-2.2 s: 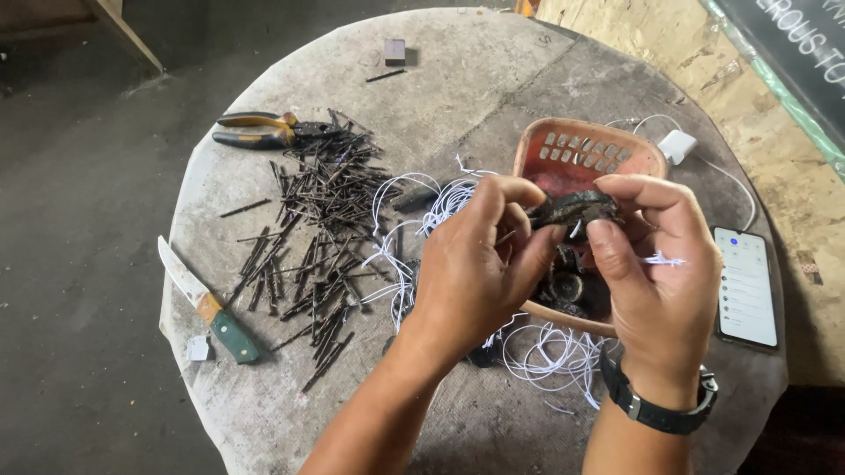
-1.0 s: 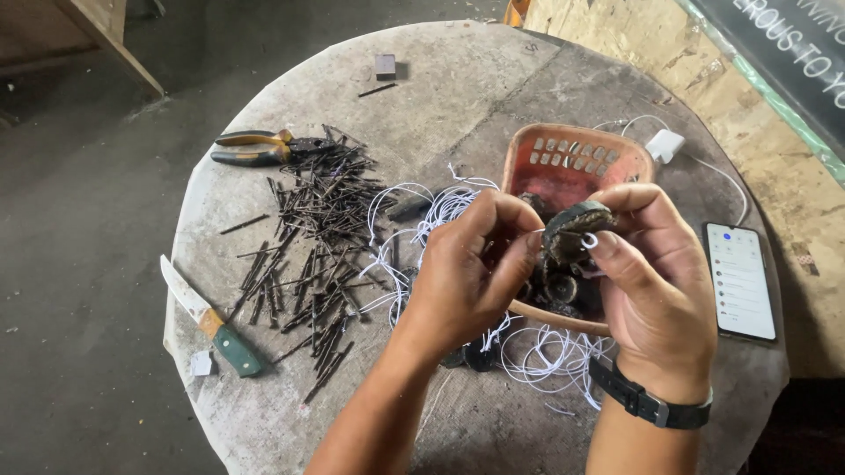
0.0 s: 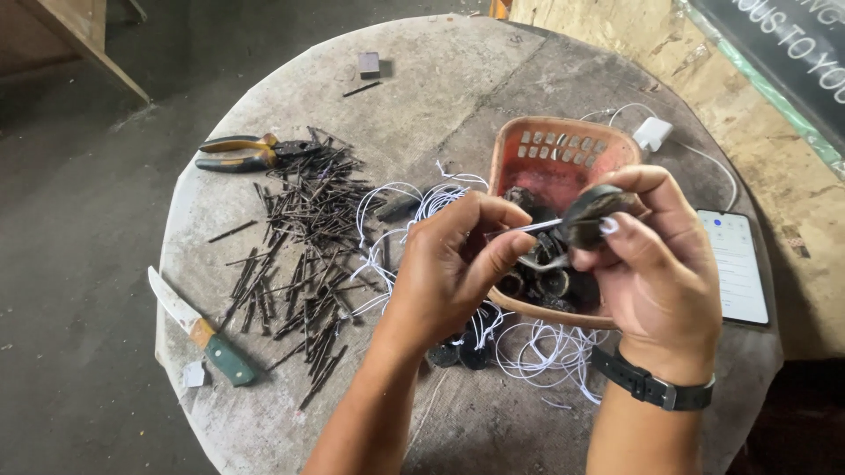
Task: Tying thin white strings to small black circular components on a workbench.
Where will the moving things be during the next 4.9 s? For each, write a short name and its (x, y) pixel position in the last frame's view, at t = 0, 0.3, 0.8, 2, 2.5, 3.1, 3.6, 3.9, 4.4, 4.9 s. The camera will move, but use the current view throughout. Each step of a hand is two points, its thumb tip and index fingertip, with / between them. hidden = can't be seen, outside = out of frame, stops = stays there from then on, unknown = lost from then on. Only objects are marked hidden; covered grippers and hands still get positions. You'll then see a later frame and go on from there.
black round rubber disc: (593, 215) (618, 205) (606, 219) (561, 233) (561, 235) (742, 200) (779, 219) (830, 241) outside (799, 296)
thin white string: (539, 226) (558, 228) (547, 238) (434, 171) (513, 196) (612, 226) (625, 226) (655, 241) (688, 258) (625, 257)
left hand: (527, 239)/(522, 233) (530, 248)/(525, 248) (522, 251)/(513, 260) (533, 242)/(525, 250) (526, 227)/(542, 195) (524, 252)/(525, 250) (504, 238)/(491, 251) (520, 243)/(505, 259) (537, 256)/(525, 263) (491, 231)/(482, 240)
right hand: (613, 223)/(609, 191) (637, 212)/(641, 182) (628, 217)/(626, 188) (583, 236)/(570, 210) (579, 239)/(575, 209) (774, 203)/(771, 174) (813, 217)/(814, 183) outside outside outside

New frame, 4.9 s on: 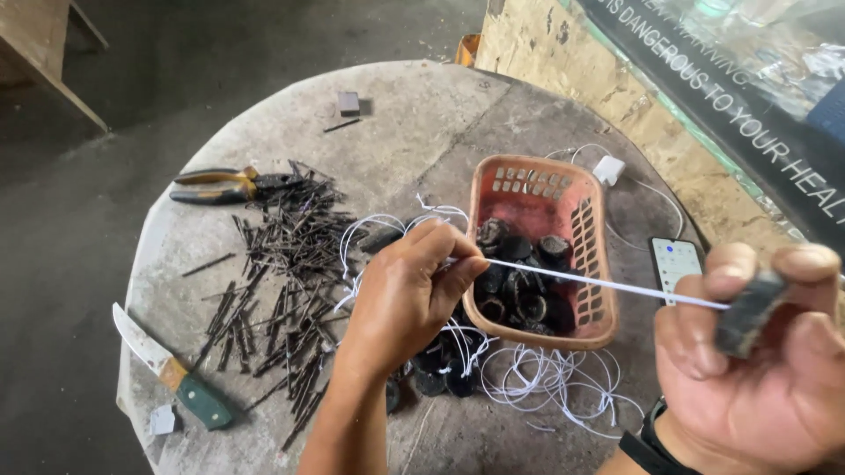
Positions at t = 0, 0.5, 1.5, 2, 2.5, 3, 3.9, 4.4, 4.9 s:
black round rubber disc: (750, 314) (773, 260) (658, 235) (629, 234) (598, 238) (631, 240) (605, 253) (421, 324) (417, 331)
thin white string: (605, 284) (600, 251) (536, 241) (522, 251) (539, 288) (526, 241) (500, 243) (477, 292) (457, 334)
left hand: (481, 262)/(473, 270) (474, 260)/(462, 268) (455, 264)/(447, 273) (459, 276)/(450, 286) (509, 330)/(501, 337) (422, 257)/(425, 263) (403, 247)/(396, 257) (345, 212)/(327, 195) (323, 221)/(315, 203)
right hand: (807, 327)/(790, 272) (776, 340)/(828, 259) (658, 274)/(674, 213) (649, 268)/(658, 218) (607, 256)/(620, 227) (638, 263)/(640, 211) (585, 273)/(603, 226) (440, 332)/(429, 299) (562, 297)/(560, 261)

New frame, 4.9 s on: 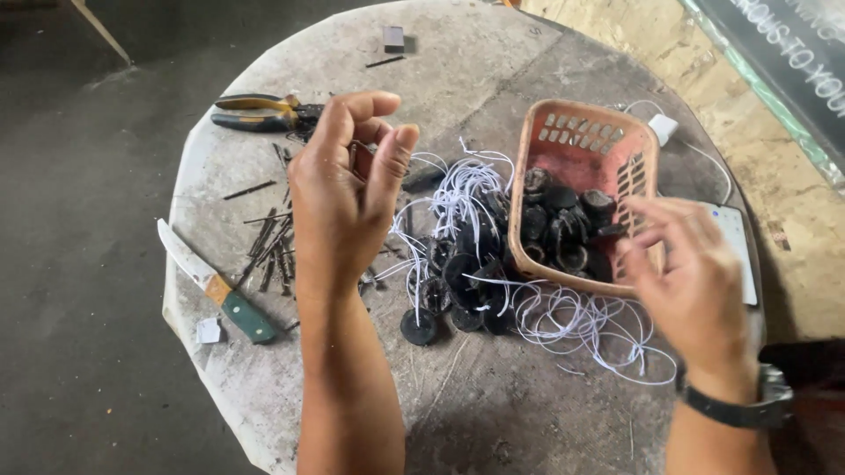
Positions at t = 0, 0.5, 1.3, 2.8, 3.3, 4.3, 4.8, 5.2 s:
black round rubber disc: hidden hidden (633, 176) (642, 237) (618, 248) (612, 247) (613, 243) (598, 244)
left hand: (408, 131)/(396, 115) (516, 168)/(504, 192) (581, 209)/(623, 188) (613, 238)/(612, 223) (610, 249)/(586, 249) (601, 246)/(587, 245) (598, 247)/(586, 244) (583, 248)/(574, 246)
right hand: (620, 247)/(626, 209) (616, 182)/(601, 164) (642, 187)/(638, 163) (666, 255)/(614, 217) (622, 273)/(612, 222) (630, 246)/(624, 242) (646, 243)/(635, 243) (610, 241)/(610, 242)

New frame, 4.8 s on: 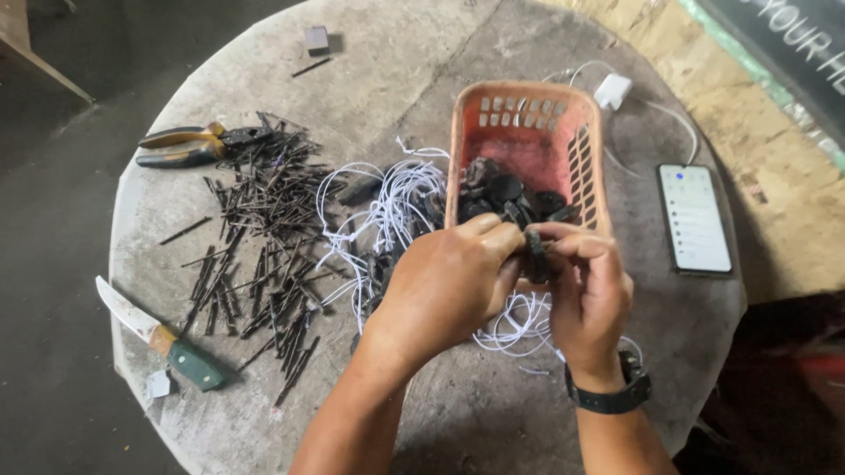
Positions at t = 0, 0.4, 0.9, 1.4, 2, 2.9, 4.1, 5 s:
black round rubber disc: (535, 256) (522, 258) (516, 251) (513, 265) (430, 208) (470, 343) (453, 333) (479, 342)
loose tangle of white strings: (518, 325) (518, 325) (518, 325) (518, 325) (518, 325) (518, 325) (518, 325) (521, 356)
orange plastic basket: (528, 179) (528, 179) (528, 179) (528, 179) (532, 185) (529, 184) (517, 192) (517, 192)
left hand: (519, 262)/(511, 258) (502, 266)/(499, 261) (492, 260)/(490, 258) (486, 268)/(492, 265) (414, 225)/(424, 237) (454, 359)/(455, 358) (433, 336)/(439, 350) (460, 359)/(472, 345)
right hand: (566, 254)/(558, 253) (536, 252)/(534, 254) (543, 250)/(539, 246) (523, 290)/(526, 242) (487, 294)/(495, 275) (525, 265)/(528, 275) (640, 363)/(635, 359) (591, 384)/(572, 349)

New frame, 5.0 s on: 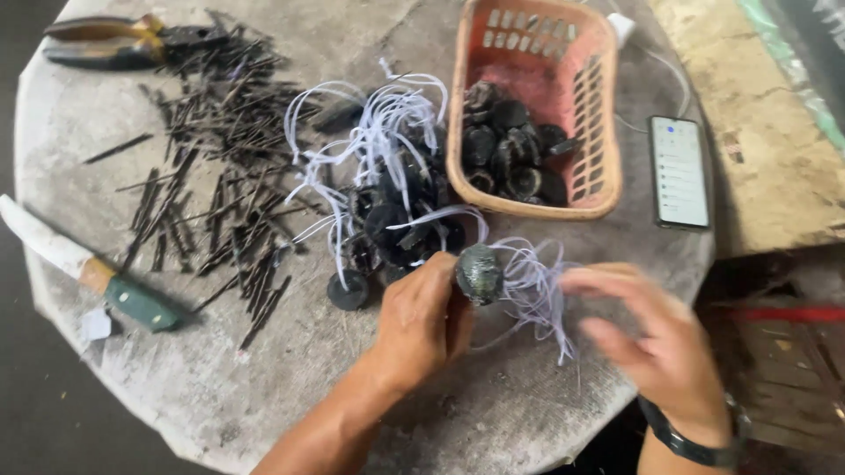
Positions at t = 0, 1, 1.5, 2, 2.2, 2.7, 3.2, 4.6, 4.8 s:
black round rubber disc: (479, 274) (517, 301) (475, 277) (523, 292) (512, 286) (516, 311) (513, 314) (517, 346) (500, 327)
thin white string: hidden (628, 319) (562, 328) (679, 323) (651, 325) (583, 308) (570, 325) (572, 314) (565, 289)
loose tangle of white strings: (532, 286) (552, 294) (530, 307) (538, 324) stops
left hand: (458, 292)/(472, 277) (488, 309)/(513, 294) (487, 302)/(481, 267) (519, 319)/(503, 315) (489, 302)/(494, 304) (489, 318)/(501, 322) (485, 323)/(493, 328) (521, 358)/(530, 351) (498, 341)/(510, 349)
right hand: (597, 316)/(576, 283) (652, 326)/(643, 319) (587, 335)/(567, 329) outside/(829, 292) (775, 300)/(786, 272) (622, 235)/(642, 218) (615, 240)/(636, 219) (654, 272)/(654, 293) (643, 264)/(675, 265)

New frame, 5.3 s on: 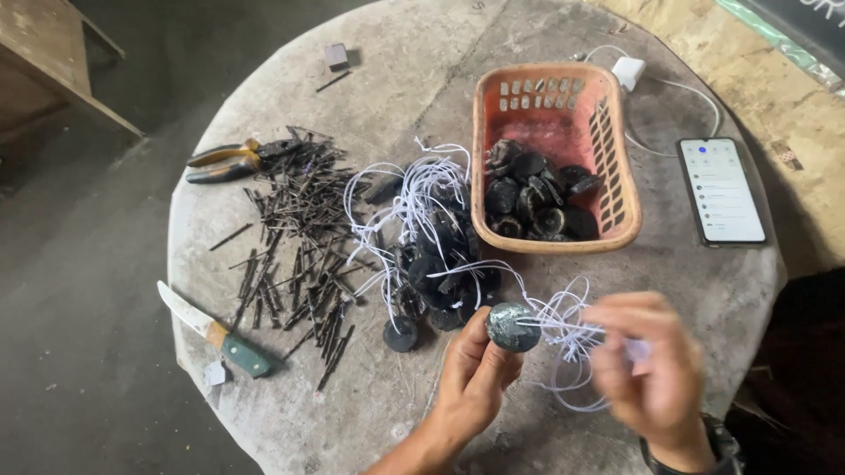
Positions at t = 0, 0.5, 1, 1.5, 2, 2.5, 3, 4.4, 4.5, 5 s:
black round rubber disc: (512, 327) (541, 310) (528, 280) (497, 327) (496, 322) (503, 311) (507, 301) (488, 297) (487, 298) (490, 326)
thin white string: (557, 325) (544, 328) (536, 296) (507, 343) (504, 335) (508, 322) (517, 310) (491, 307) (491, 308) (493, 325)
left hand: (507, 337)/(513, 349) (536, 345)/(548, 331) (452, 307)/(458, 301) (240, 242)/(245, 248) (268, 186)/(277, 203) (272, 184)/(269, 186) (465, 314)/(472, 314) (475, 313)/(456, 310) (475, 314)/(456, 313) (471, 325)/(470, 333)
right hand: (601, 346)/(597, 321) (554, 325)/(551, 298) (541, 281)/(541, 278) (511, 331)/(508, 318) (510, 325)/(503, 309) (515, 314)/(505, 295) (523, 292)/(511, 276) (499, 305)/(482, 280) (499, 307)/(482, 282) (505, 352)/(485, 299)

